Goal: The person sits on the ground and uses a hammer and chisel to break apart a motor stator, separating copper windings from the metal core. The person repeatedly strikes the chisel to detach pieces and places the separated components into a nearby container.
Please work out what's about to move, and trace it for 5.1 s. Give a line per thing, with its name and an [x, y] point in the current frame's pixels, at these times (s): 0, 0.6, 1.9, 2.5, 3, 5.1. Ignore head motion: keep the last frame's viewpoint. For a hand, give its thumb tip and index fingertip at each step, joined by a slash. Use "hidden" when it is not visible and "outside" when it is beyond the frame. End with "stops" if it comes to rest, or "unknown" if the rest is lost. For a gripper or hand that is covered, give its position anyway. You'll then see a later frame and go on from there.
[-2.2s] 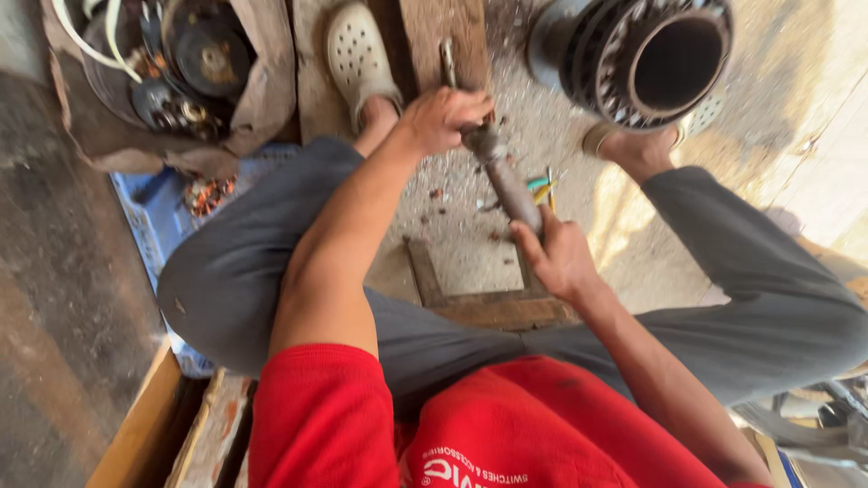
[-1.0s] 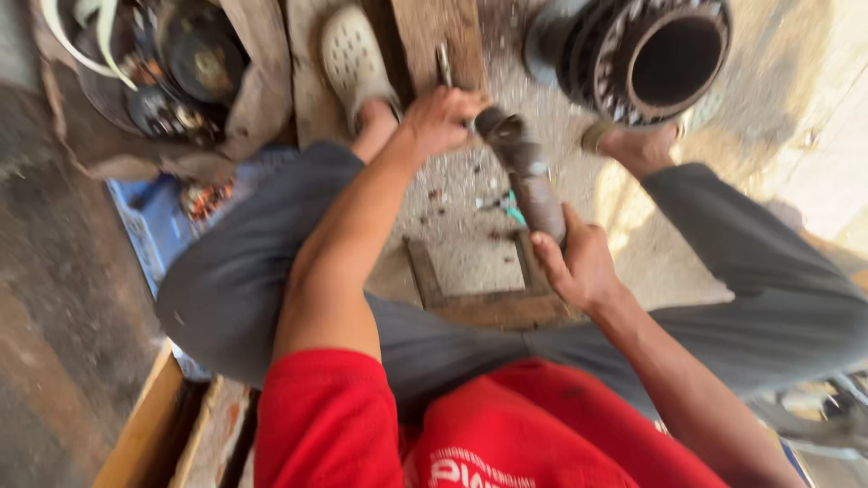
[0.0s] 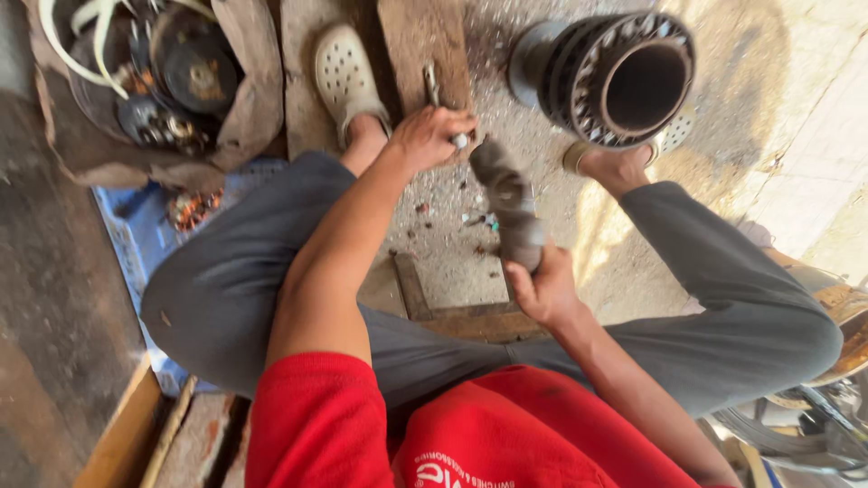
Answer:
wooden-handled ball-peen hammer: [513, 210] [578, 263] [571, 269] [564, 270] [554, 251] [581, 276]
blue-handled chisel: [458, 140] [452, 119] [432, 121] [446, 142] [442, 136] hidden
motor stator with copper windings and shaft: [450, 122] [450, 122] [465, 142] [473, 140] [473, 140] hidden
left hand: [461, 142]/[474, 124] [477, 127]/[470, 106] [447, 120]/[425, 114] [456, 131]/[446, 125] [461, 123]/[450, 102] unknown
right hand: [502, 248]/[515, 238] [575, 283]/[569, 298] [556, 297]/[556, 298] [550, 301]/[551, 299] [529, 325]/[529, 305] [568, 301]/[557, 308]

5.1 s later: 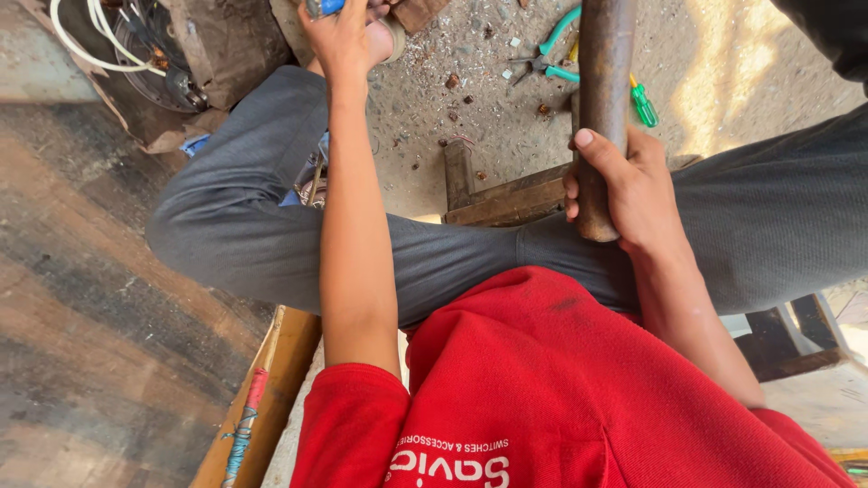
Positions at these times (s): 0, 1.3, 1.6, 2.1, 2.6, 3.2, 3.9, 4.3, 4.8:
wooden-handled ball-peen hammer: [604, 88] [552, 57] [538, 40] [459, 45] [474, 60] [460, 53] [504, 11] [457, 49] [553, 52]
right hand: [581, 134]/[580, 148] [539, 111]/[539, 123] [529, 106]/[538, 118] [483, 124]/[503, 113] [485, 139]/[511, 115] [479, 132]/[507, 118] [508, 99]/[523, 104] [486, 125]/[517, 122] [551, 130]/[559, 147]

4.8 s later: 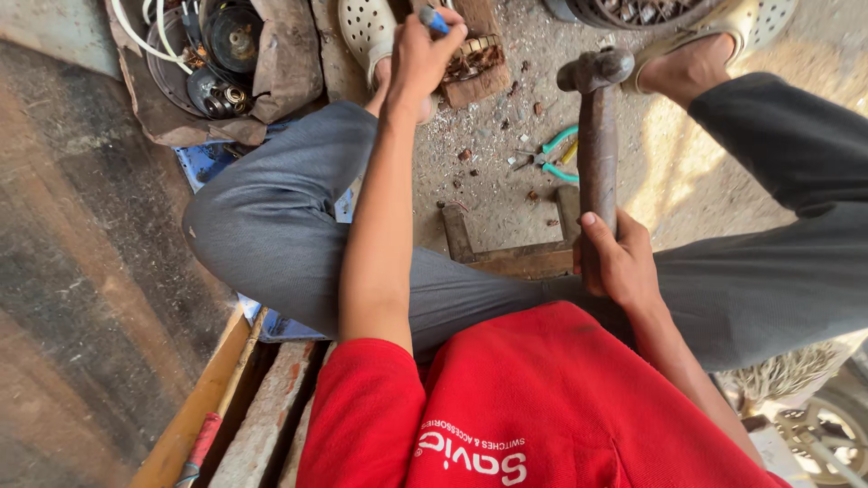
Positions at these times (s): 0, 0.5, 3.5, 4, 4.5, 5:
wooden-handled ball-peen hammer: [597, 156] [614, 186] [510, 144] [510, 138] [623, 166] [595, 176]
blue-handled chisel: [435, 22] [425, 63] hidden [509, 65] [455, 72] [401, 79]
motor stator with copper windings and shaft: [469, 57] [474, 63] [482, 57] [482, 57] [462, 75] [438, 78]
left hand: [464, 29]/[462, 24] [451, 67]/[449, 50] [461, 73]/[479, 33] [466, 64]/[483, 33] [454, 50]/[437, 59] [444, 60]/[430, 71]
right hand: [589, 214]/[584, 228] [603, 216]/[584, 233] [527, 205]/[554, 194] [522, 196]/[550, 190] [612, 210]/[621, 233] [589, 217]/[599, 228]

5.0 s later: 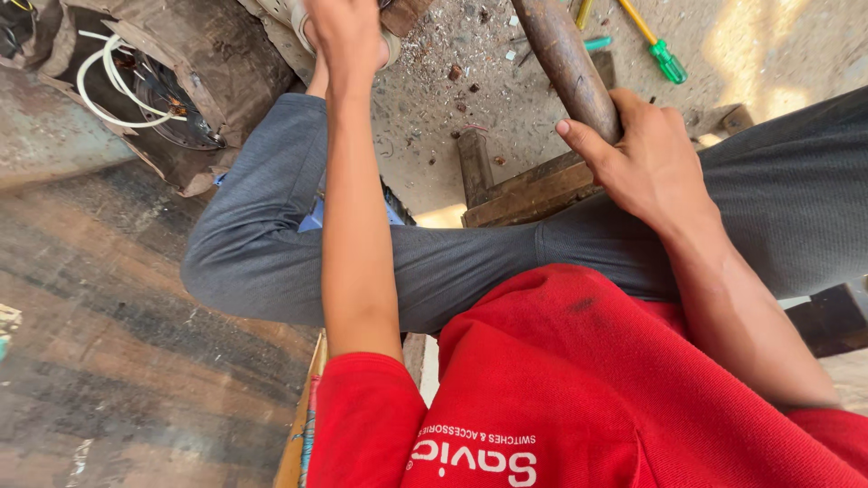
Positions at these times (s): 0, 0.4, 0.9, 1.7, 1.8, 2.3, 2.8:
wooden-handled ball-peen hammer: [566, 61] [562, 61] [535, 53] [547, 70] [564, 84] [527, 49] [507, 27]
blue-handled chisel: [329, 29] [294, 60] [315, 7] [260, 133] [276, 167] [299, 229] [288, 198]
motor stator with copper windings and shaft: outside [357, 12] outside [395, 73] [433, 112] [484, 189] [464, 180]
left hand: outside [297, 35]/[289, 34] [356, 17]/outside [349, 119]/[282, 128] [375, 167]/[309, 168] [413, 239]/[340, 231] [384, 225]/[320, 203]
right hand: [564, 126]/[598, 125] [557, 122]/[597, 115] [544, 129]/[588, 121] [555, 128]/[605, 110] [558, 130]/[608, 112] [604, 116]/[608, 86] [621, 107]/[613, 89]

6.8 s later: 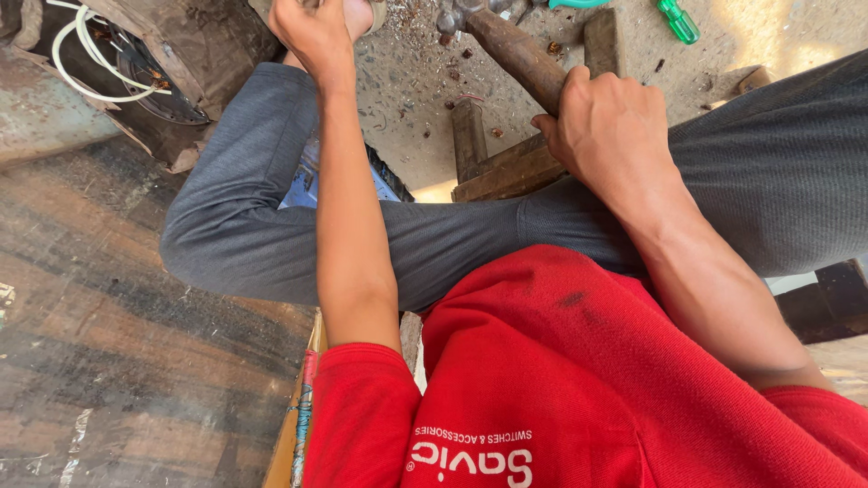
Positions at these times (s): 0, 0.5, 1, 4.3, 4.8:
wooden-handled ball-peen hammer: [522, 61] [479, 43] [412, 40] outside outside
right hand: [538, 122]/[582, 105] [501, 118]/[520, 56] [453, 118]/[484, 87] [507, 52]/[528, 71] [510, 55]/[531, 70]

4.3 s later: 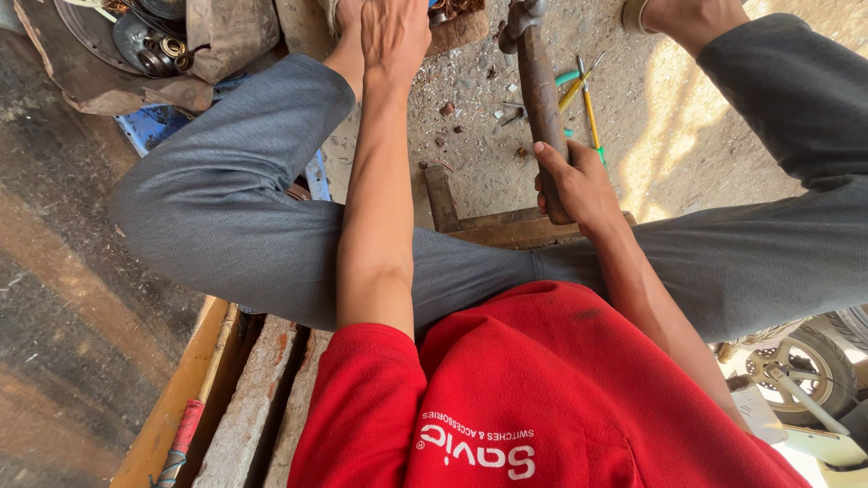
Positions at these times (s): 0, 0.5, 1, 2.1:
motor stator with copper windings and shaft: [457, 7] hidden hidden [439, 3]

